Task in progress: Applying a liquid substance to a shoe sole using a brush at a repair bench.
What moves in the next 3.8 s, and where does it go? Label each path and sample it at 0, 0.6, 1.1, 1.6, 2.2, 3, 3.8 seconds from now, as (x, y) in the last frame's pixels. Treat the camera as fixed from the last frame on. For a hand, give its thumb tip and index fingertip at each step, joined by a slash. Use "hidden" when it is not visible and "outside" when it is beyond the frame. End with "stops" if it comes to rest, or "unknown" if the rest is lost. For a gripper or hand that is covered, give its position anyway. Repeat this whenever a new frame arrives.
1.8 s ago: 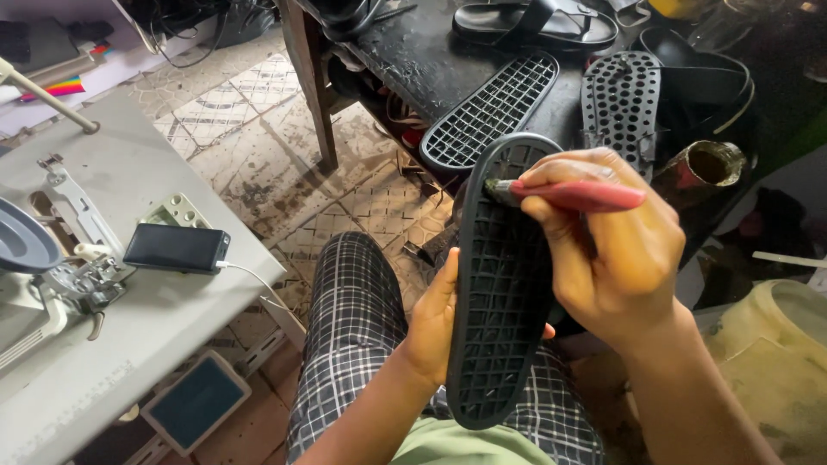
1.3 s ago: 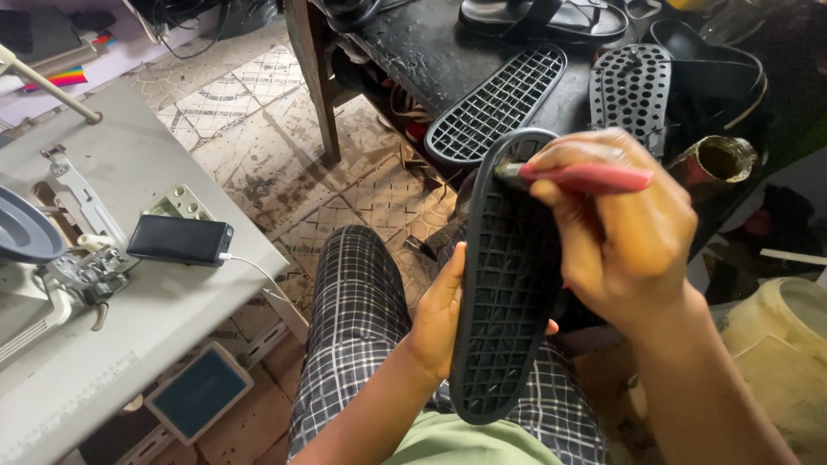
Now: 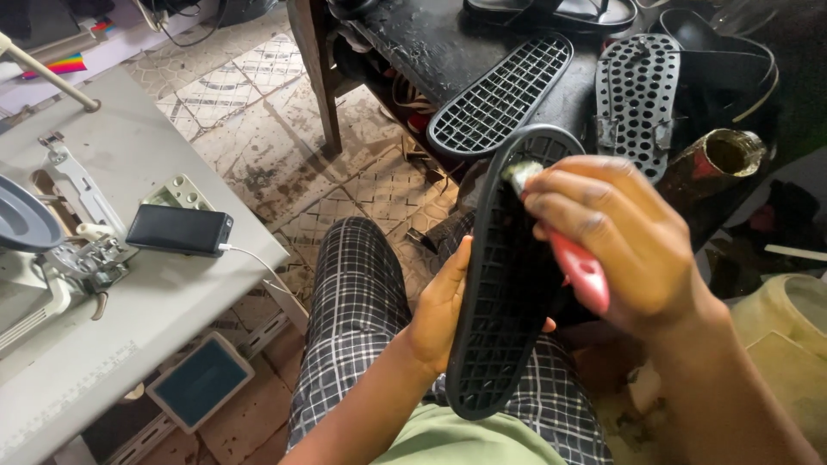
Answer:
red-handled glue brush: (561, 242) (553, 261) (538, 292) (521, 316) (505, 360) (538, 284) (552, 282)
left hand: (463, 236)/(539, 243) (466, 236)/(541, 251) (469, 238)/(534, 243) (463, 241)/(514, 249) (458, 234)/(517, 250) (469, 240)/(534, 247) (451, 229)/(502, 246)
right hand: (525, 224)/(537, 201) (528, 241)/(536, 214) (525, 278)/(522, 243) (519, 302)/(505, 270) (506, 353)/(495, 320) (523, 274)/(519, 243) (529, 256)/(548, 239)

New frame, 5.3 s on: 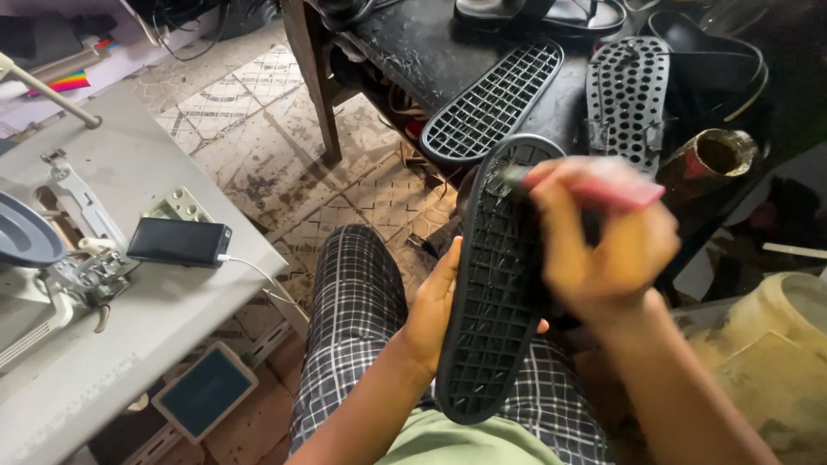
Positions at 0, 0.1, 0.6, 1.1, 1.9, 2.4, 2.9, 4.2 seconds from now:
black rubber sole with grid pattern: (498, 279) (501, 278) (493, 278) (493, 278) (470, 266) (457, 250) (453, 248) (491, 270)
red-handled glue brush: (581, 183) (611, 149) (573, 170) (572, 199) (509, 306) (524, 316) hidden (810, 107)
left hand: (455, 238)/(530, 243) (457, 237)/(533, 243) (453, 237)/(527, 245) (451, 235)/(524, 243) (421, 228)/(492, 235) (403, 215)/(486, 211) (400, 208)/(482, 197) (439, 228)/(527, 233)
right hand: (547, 169)/(568, 169) (557, 153)/(578, 151) (542, 161)/(559, 160) (538, 189)/(545, 187) (498, 291)/(499, 291) (527, 310)/(524, 307) unknown

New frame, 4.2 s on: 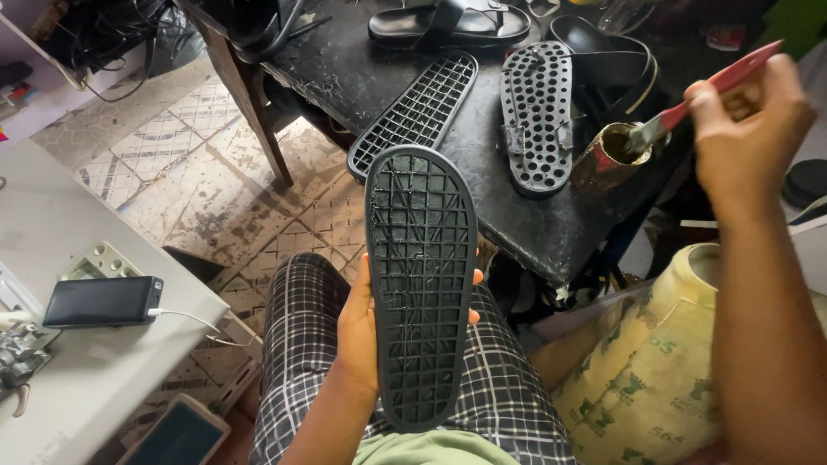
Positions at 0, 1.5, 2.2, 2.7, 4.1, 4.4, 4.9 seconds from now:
black rubber sole with grid pattern: (421, 287) (415, 289) (424, 305) stops
red-handled glue brush: (702, 96) hidden (498, 203) (463, 191) (426, 219) (435, 231) (477, 180)
left hand: (366, 251)/(452, 246) (357, 246)/(440, 232) (353, 263)/(443, 248) (362, 264)/(440, 250) (368, 260)/(441, 252) (370, 259)/(439, 249) (370, 261)/(446, 256)

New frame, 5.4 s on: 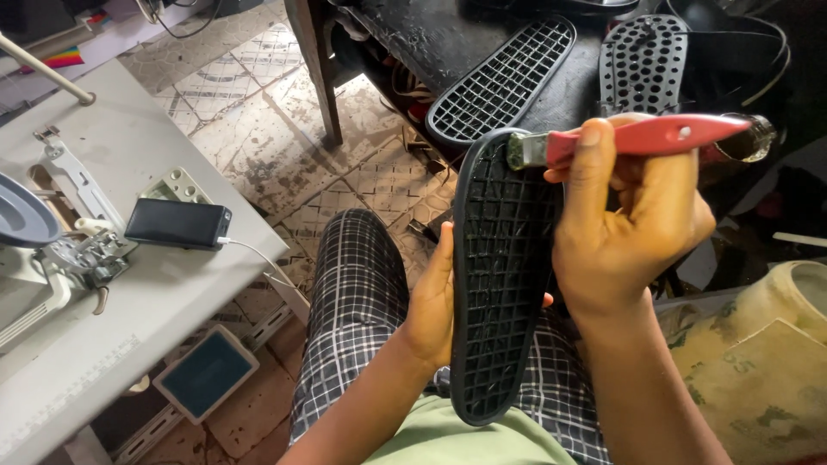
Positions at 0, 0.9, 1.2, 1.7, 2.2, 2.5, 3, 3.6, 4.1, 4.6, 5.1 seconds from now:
black rubber sole with grid pattern: (501, 275) (506, 272) (499, 269) (502, 267) (497, 264) (495, 267) (498, 271) (487, 270) (495, 268) (492, 265) (487, 263)
red-handled glue brush: (625, 138) (638, 132) (646, 152) (646, 155) (627, 161) (610, 179) (602, 159) (537, 247) (599, 191) (602, 195) (615, 183)
left hand: (442, 225)/(526, 234) (447, 222)/(529, 230) (438, 220)/(525, 216) (441, 219)/(525, 217) (437, 217)/(521, 214) (432, 215)/(519, 213) (437, 219)/(524, 218) (429, 219)/(496, 235) (439, 215)/(523, 218) (431, 210)/(521, 209) (422, 208)/(513, 203)
right hand: (594, 120)/(597, 133) (607, 117)/(611, 127) (607, 119)/(610, 140) (612, 125)/(620, 141) (593, 134)/(602, 147) (559, 166)/(562, 169) (569, 145)/(581, 140) (502, 231)/(513, 230) (545, 202)/(558, 202) (560, 194)/(571, 190) (579, 172)/(588, 176)

